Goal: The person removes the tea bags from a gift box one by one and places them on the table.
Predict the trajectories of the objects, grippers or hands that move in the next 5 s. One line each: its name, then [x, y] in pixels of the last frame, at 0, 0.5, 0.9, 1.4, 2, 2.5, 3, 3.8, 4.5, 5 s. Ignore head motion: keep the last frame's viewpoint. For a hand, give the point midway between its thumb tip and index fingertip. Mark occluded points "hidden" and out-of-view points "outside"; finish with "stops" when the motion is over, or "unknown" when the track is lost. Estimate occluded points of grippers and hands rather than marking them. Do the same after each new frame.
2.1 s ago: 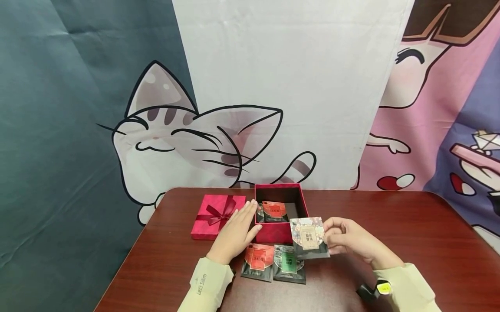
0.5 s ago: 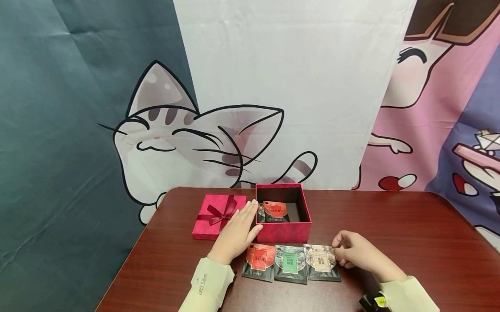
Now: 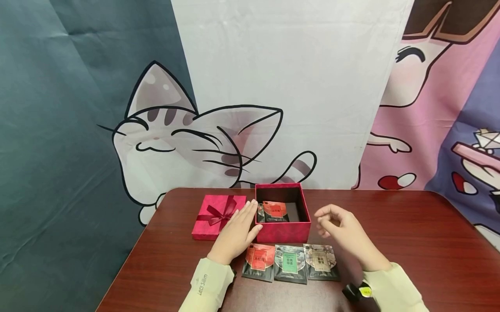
red-label tea bag: [275, 212] [275, 212] [275, 212] [275, 212] [273, 212] [271, 210] [269, 209] [269, 207] [275, 199] [285, 199]
right hand: [318, 220] [293, 202] [284, 196] [280, 200] [279, 204] [277, 202] [277, 202] [273, 204] [286, 194] [298, 195]

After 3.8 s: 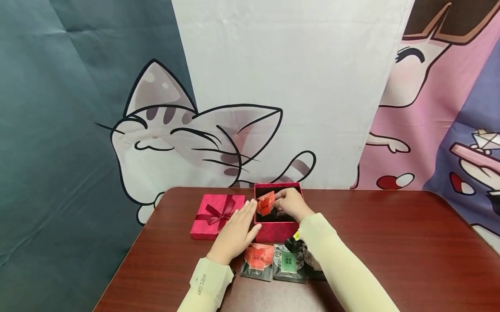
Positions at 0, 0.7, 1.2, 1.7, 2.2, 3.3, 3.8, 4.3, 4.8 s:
red-label tea bag: [268, 206] [275, 199] [285, 198] [303, 191] [324, 188] [319, 216] stops
right hand: [272, 203] [285, 194] [298, 194] [316, 190] [338, 188] [330, 216] [329, 221] [330, 207] [306, 198]

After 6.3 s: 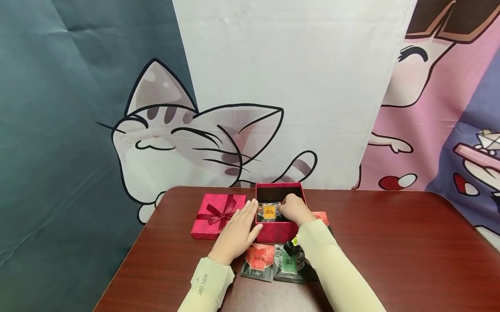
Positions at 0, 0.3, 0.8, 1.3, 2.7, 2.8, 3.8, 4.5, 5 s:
yellow-label tea bag: [270, 211] [269, 212] [268, 209] [267, 207] [297, 198] [301, 198] [334, 203] [346, 220] [345, 222]
right hand: [282, 212] [281, 213] [277, 211] [276, 209] [312, 199] [316, 199] [348, 203] [361, 218] [359, 222]

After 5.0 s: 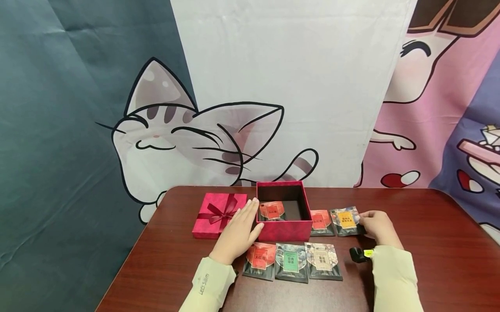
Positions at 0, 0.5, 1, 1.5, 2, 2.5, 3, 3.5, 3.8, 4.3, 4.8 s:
right hand: [361, 221] [361, 214] [331, 200] [301, 201] [285, 199] [281, 203] [285, 209] [284, 209] [283, 208] [279, 206] [275, 204]

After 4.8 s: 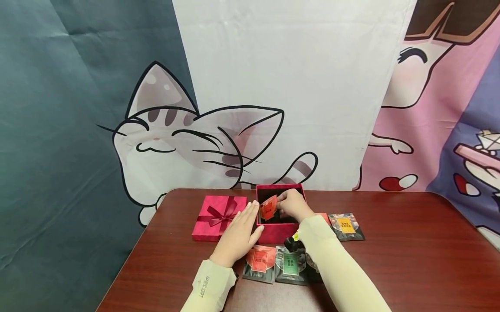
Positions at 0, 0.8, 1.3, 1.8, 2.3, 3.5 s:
red-label tea bag: [270, 209] [287, 201] [312, 204] [333, 216] [343, 233] [357, 261]
right hand: [275, 206] [298, 194] [325, 197] [345, 210] [357, 230] [372, 260]

